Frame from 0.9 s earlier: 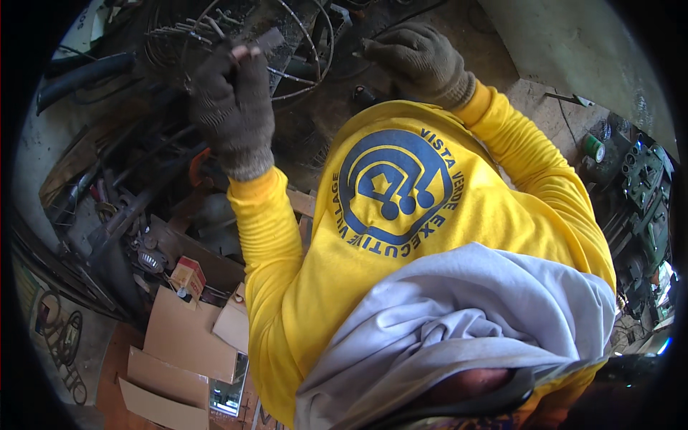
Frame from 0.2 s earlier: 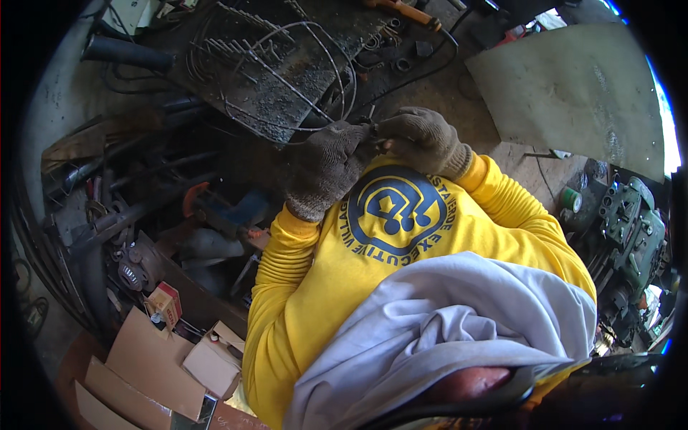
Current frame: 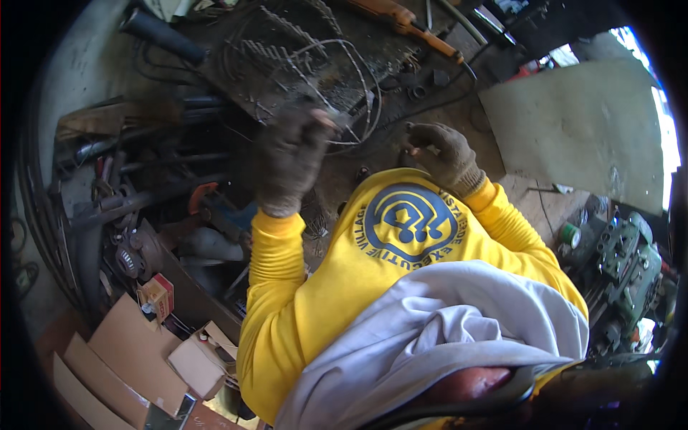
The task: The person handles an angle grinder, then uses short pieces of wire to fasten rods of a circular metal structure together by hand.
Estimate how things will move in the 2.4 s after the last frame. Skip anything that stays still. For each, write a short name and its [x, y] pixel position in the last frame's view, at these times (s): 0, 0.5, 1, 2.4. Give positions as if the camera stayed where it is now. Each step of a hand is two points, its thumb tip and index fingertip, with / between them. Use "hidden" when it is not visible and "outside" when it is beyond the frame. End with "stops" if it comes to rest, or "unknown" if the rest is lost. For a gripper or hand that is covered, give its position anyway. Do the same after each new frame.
short metal wire piece: [406, 150] hidden hidden [481, 90]
left hand: [317, 121]/[316, 113] [223, 60]/[218, 53] [227, 40]/[219, 37] [184, 67]/[178, 64]
right hand: [412, 152]/[408, 132] [450, 182]/[453, 179] [447, 205]/[452, 208] [481, 87]/[483, 92]

